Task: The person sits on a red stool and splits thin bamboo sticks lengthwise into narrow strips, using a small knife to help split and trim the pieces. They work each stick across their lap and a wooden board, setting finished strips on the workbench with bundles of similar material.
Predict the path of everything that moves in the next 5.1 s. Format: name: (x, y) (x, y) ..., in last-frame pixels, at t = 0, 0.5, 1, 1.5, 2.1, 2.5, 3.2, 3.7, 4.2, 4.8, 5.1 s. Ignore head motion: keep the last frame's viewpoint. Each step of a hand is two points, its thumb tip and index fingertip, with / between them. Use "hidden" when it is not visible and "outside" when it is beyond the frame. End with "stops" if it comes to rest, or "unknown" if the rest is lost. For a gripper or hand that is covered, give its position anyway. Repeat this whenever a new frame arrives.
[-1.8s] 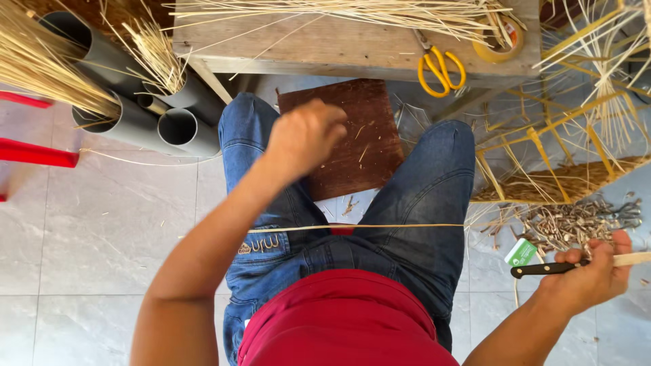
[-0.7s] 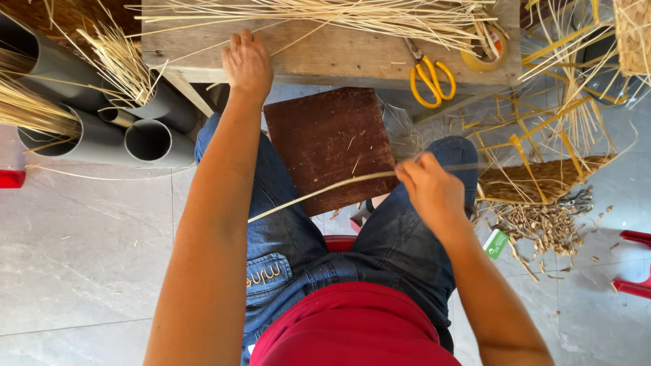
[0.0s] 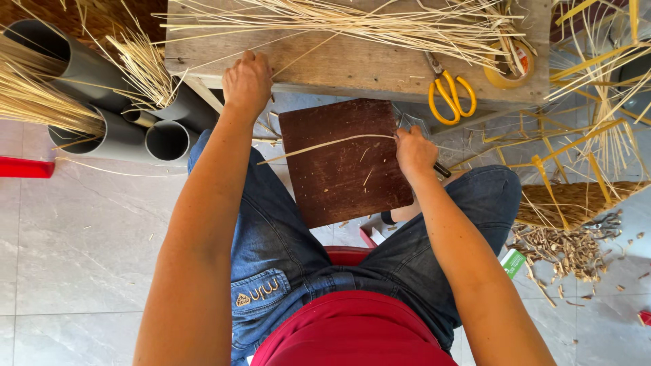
small black-handled knife: (437, 167) (427, 164) (384, 216) (421, 274) (406, 346) (468, 329) (571, 301) (410, 336) (498, 314) (484, 342) (434, 344)
thin tan bamboo strip: (366, 136) (359, 137) (371, 156) stops
thin pale bamboo strip: (334, 36) (365, 91) (415, 181) (505, 360) outside outside outside outside outside outside outside
left hand: (268, 70)/(266, 68) (262, 113)/(262, 104) (291, 215)/(293, 205) (309, 314)/(311, 305) (346, 353)/(351, 326) (341, 339)/(349, 333) (284, 358)/(292, 350) (334, 347)/(341, 339) (301, 360)/(309, 355) (315, 345)/(328, 342) (348, 356)/(356, 338)
right hand: (396, 138)/(399, 135) (383, 139)/(383, 137) (380, 189)/(363, 172) (420, 251)/(397, 227) (406, 333)/(378, 311) (473, 304)/(448, 275) (612, 283)/(605, 254) (408, 327)/(387, 294) (507, 287)/(486, 263) (479, 332)/(458, 293) (423, 327)/(401, 301)

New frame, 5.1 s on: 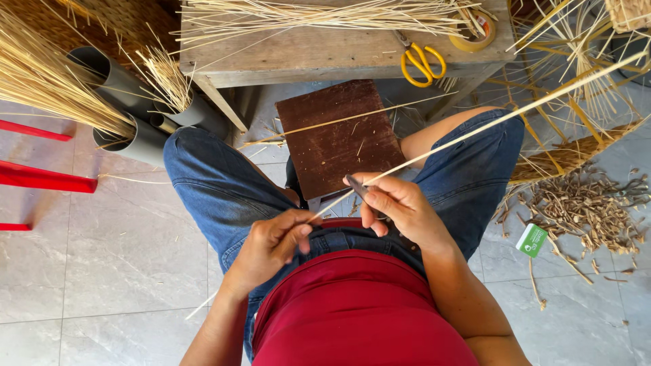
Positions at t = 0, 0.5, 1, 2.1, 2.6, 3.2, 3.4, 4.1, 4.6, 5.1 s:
small black-handled knife: (379, 210) (371, 210) (427, 187) (406, 187) (518, 184) (441, 190) (396, 212) (390, 198) (372, 203) (418, 182)
thin pale bamboo strip: (381, 176) (368, 171) (354, 187) (349, 189) (318, 181) (216, 178) (170, 177) (384, 157) (390, 149) (383, 165)
left hand: (308, 228)/(317, 220) (313, 216)/(319, 211) (290, 222)/(296, 222) (297, 222)/(304, 221) (264, 217)/(271, 212) unknown
right hand: (367, 194)/(348, 179) (362, 192)/(345, 176) (423, 161)/(408, 148) (405, 172)/(391, 155) (539, 154)/(534, 135) (441, 165)/(424, 155) (388, 197)/(368, 181) (380, 175)/(366, 153) (364, 189)/(352, 166) (413, 159)/(401, 142)

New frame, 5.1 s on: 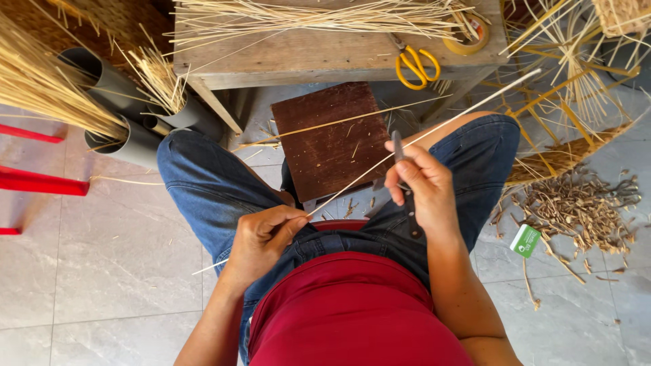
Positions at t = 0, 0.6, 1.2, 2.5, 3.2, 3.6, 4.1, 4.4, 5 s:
small black-handled knife: (406, 185) (503, 171) (370, 214) (390, 198) (440, 181) (516, 135) (488, 80) (485, 70) (444, 32)
thin pale bamboo strip: (371, 169) (324, 168) (380, 172) (331, 175) (304, 196) (255, 128) (298, 113) (307, 106) (318, 101)
left hand: (302, 219)/(305, 217) (268, 214)/(271, 213) (315, 215)/(317, 214) (280, 212)/(282, 210) (263, 220)/(266, 216) (237, 143)/(239, 138) (329, 101)/(329, 102) (334, 96)/(334, 96) (314, 27)/(316, 24)
right hand: (400, 163)/(389, 146) (507, 143)/(509, 121) (357, 196)/(344, 182) (387, 189)/(378, 162) (443, 156)/(438, 137) (530, 108)/(532, 93) (501, 49)/(500, 38) (491, 43)/(490, 34) (444, 6)/outside

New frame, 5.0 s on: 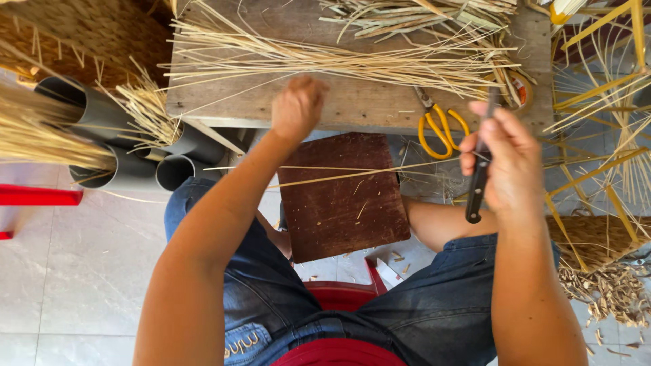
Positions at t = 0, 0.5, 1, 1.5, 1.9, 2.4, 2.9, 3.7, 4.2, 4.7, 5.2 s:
small black-handled knife: (482, 156) (450, 154) (458, 166) (453, 177) (435, 180) (478, 181) (556, 188) (445, 188) (524, 183) (444, 193) (448, 185)
thin pale bamboo strip: hidden hidden (354, 44) (378, 62) (424, 143) (421, 152) (379, 141) (402, 156) (368, 149) (401, 144) (387, 158)
left hand: (323, 97)/(326, 94) (327, 59)/(324, 59) (317, 46)/(316, 45) (327, 88)/(330, 84) (364, 160)/(370, 158) (362, 168)/(367, 165) (323, 154)/(329, 151) (373, 169)/(378, 160) (339, 160)/(344, 153) (371, 158)/(372, 151) (368, 172)/(370, 165)
right hand: (487, 127)/(478, 109) (443, 133)/(432, 117) (453, 141)/(443, 124) (451, 153)/(438, 126) (430, 158)/(421, 132) (480, 152)/(468, 132) (589, 152)/(586, 130) (446, 163)/(438, 137) (543, 157)/(546, 131) (447, 172)/(447, 134) (454, 162)/(451, 138)

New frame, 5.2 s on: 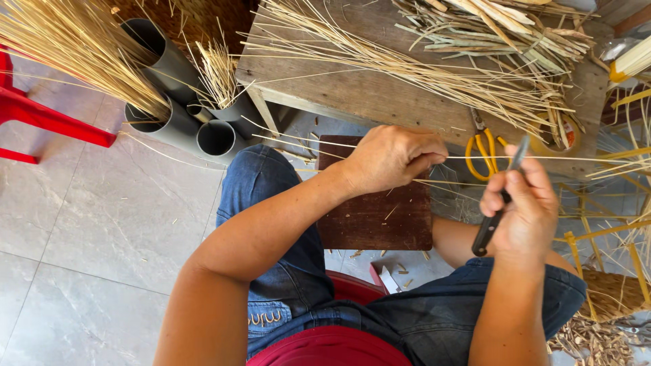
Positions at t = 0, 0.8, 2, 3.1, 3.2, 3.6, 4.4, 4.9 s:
small black-handled knife: (501, 195) (515, 203) (475, 202) (575, 224) (589, 229) (602, 240) (589, 231) (588, 232)
thin pale bamboo strip: (453, 157) (381, 121) (530, 165) (464, 163) (459, 161) (443, 162) (422, 151) (409, 165)
left hand: (437, 164)/(441, 157) (411, 154)/(421, 147) (442, 168)/(462, 161) (379, 150)/(387, 152) (373, 149)/(381, 149) (365, 149)/(375, 149) (372, 150)/(379, 148) (373, 164)/(381, 161)
right hand: (514, 174)/(515, 153) (509, 179)/(516, 163) (476, 184)/(480, 150) (604, 200)/(607, 176) (618, 205)/(622, 181) (642, 218)/(649, 194) (618, 208)/outside (618, 211)/(641, 182)

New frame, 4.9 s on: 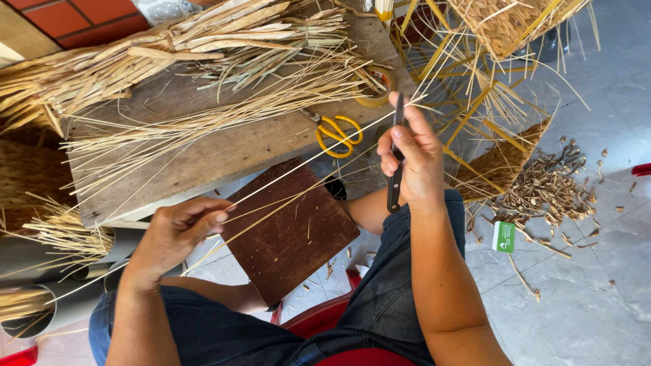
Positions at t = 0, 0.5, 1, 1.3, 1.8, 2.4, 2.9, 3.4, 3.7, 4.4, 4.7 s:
small black-handled knife: (396, 154) (387, 154) (419, 146) (421, 152) (331, 191) (414, 157) (321, 193) (417, 163) (357, 184) (416, 166) (380, 185)
thin pale bamboo strip: (239, 201) (252, 198) (251, 200) (239, 185) (272, 187) (228, 173) (295, 177) (248, 188) (263, 172) (249, 193) (264, 175)
left hand: (222, 217)/(230, 208) (238, 210)/(244, 204) (229, 213)/(236, 208) (227, 197)/(233, 193) (253, 199)/(260, 195) (207, 196)/(213, 191) (258, 206)/(262, 198) (207, 209)/(214, 203) (232, 200)/(238, 195) (218, 211)/(224, 205) (236, 200)/(240, 198)
right hand: (396, 128)/(397, 96) (388, 130)/(417, 91) (431, 120)/(447, 92) (432, 120)/(435, 96) (319, 169)/(306, 155) (418, 128)/(417, 107) (310, 183)/(296, 166) (426, 131)/(419, 114) (351, 169)/(342, 141) (429, 132)/(425, 113) (381, 156)/(377, 129)

